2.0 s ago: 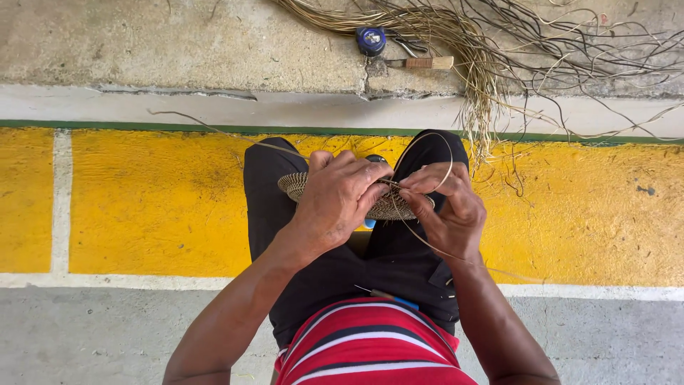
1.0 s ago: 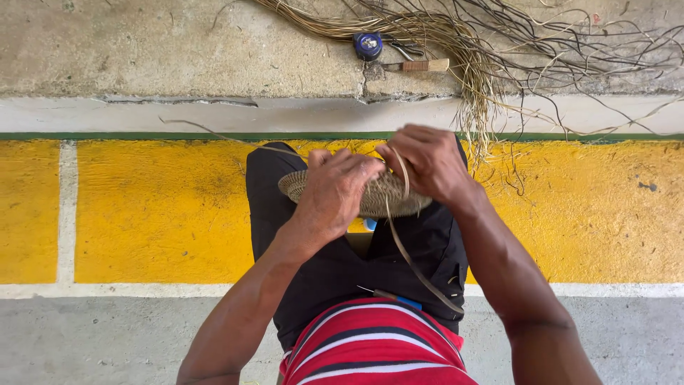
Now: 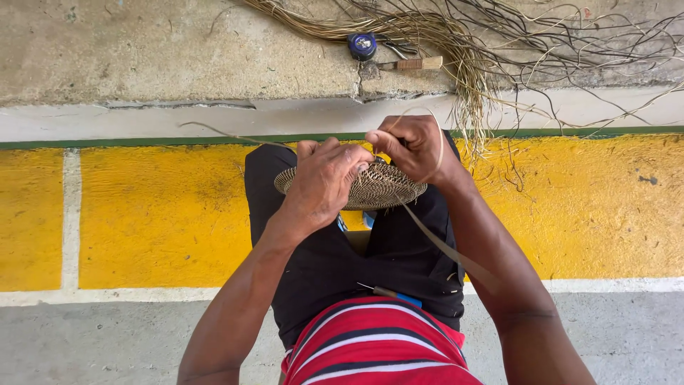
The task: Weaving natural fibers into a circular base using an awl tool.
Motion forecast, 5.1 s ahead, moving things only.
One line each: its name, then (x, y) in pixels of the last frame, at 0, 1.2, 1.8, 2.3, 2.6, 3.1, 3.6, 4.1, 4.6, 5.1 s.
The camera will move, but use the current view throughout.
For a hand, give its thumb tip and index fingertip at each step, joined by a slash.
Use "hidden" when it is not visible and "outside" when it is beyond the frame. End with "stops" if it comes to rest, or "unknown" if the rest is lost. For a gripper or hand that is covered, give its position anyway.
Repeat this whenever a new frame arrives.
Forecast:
thin tan weaving fiber strand: (440, 144) (400, 60) (403, 39) (426, 218) (466, 278) (431, 163) (359, 140) (367, 144) (366, 64) outside
left hand: (362, 167)/(370, 158) (364, 171)/(370, 162) (363, 175)/(372, 161) (365, 181)/(381, 163) (359, 189)/(383, 165) (360, 189)/(379, 163) (368, 189)/(380, 174) (371, 182)/(382, 169) (372, 179)/(383, 169) (371, 143)/(370, 138)
right hand: (368, 136)/(381, 148) (372, 13)/(387, 39) outside/(387, 5) (411, 119)/(405, 111) (382, 172)/(372, 167) (373, 80)/(374, 97) (367, 150)/(376, 156) (378, 121)/(376, 145) (368, 83)/(387, 103) outside

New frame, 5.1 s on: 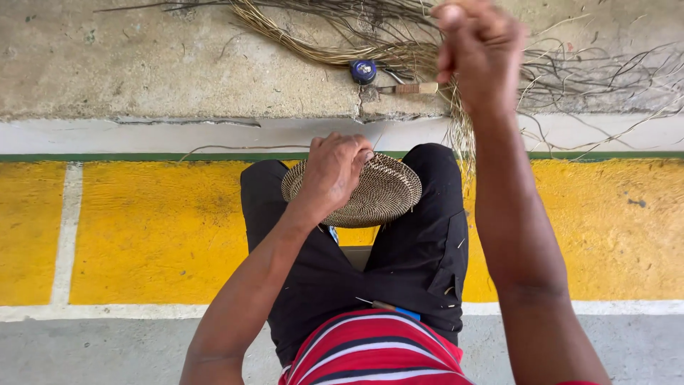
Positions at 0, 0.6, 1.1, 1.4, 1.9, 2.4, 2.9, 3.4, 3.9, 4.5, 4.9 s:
round woven fiber base: (353, 189) (351, 185) (353, 185) (353, 186) (350, 190) (351, 194) (353, 194) (352, 196) (352, 197) (357, 203) (352, 195)
thin tan weaving fiber strand: (430, 27) (439, 179) (501, 213) (507, 88) (416, 230) (445, 167) (361, 109) (412, 112) (384, 249) (417, 271) (416, 233)
left hand: (369, 154)/(368, 149) (373, 149)/(367, 140) (375, 152)/(372, 148) (370, 151)/(370, 150) (372, 154)/(371, 157) (369, 157)/(366, 160) (360, 172)/(362, 164) (367, 180)/(364, 168) (367, 190)/(366, 181) (362, 200)/(382, 187) (362, 190)/(377, 180)
right hand: (445, 19)/(434, 23) (423, 120)/(423, 107) (479, 108)/(482, 95) (549, 66)/(540, 76) (382, 166)/(380, 169) (430, 189)/(436, 185) (386, 180)/(396, 174) (381, 188)/(383, 176) (384, 175)/(378, 169) (375, 152)/(372, 157) (379, 156)/(369, 157)

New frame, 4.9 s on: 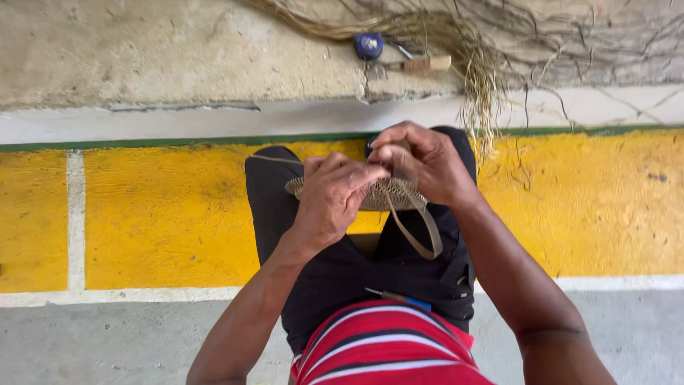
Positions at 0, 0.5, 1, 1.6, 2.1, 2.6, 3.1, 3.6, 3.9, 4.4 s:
thin tan weaving fiber strand: (427, 230) (368, 107) (381, 126) (393, 119) (376, 132) (544, 191) (358, 126) (355, 119) (362, 138) (405, 266)
left hand: (368, 186)/(383, 175) (370, 185)/(384, 173) (373, 179)/(386, 170) (371, 162)/(372, 151) (380, 162)/(381, 154) (376, 154)/(375, 151) (374, 171)/(371, 166) (372, 174)/(371, 165) (372, 187)/(372, 178) (370, 192)/(378, 177)
right hand: (385, 149)/(374, 149) outside (378, 110)/(379, 116) (433, 6)/(415, 11) (397, 165)/(396, 156) (663, 231)/(659, 246) (394, 185)/(399, 182) (384, 178)/(387, 174) (395, 182)/(389, 168) (396, 184)/(393, 179)

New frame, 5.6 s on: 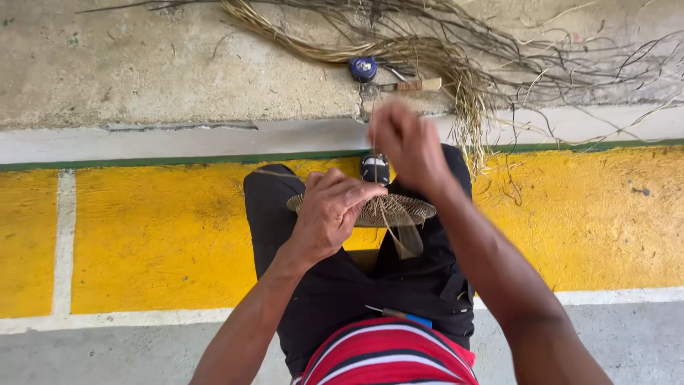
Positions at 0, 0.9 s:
thin tan weaving fiber strand: (376, 160) (375, 138)
right hand: (381, 112)/(378, 122) outside/(367, 21)

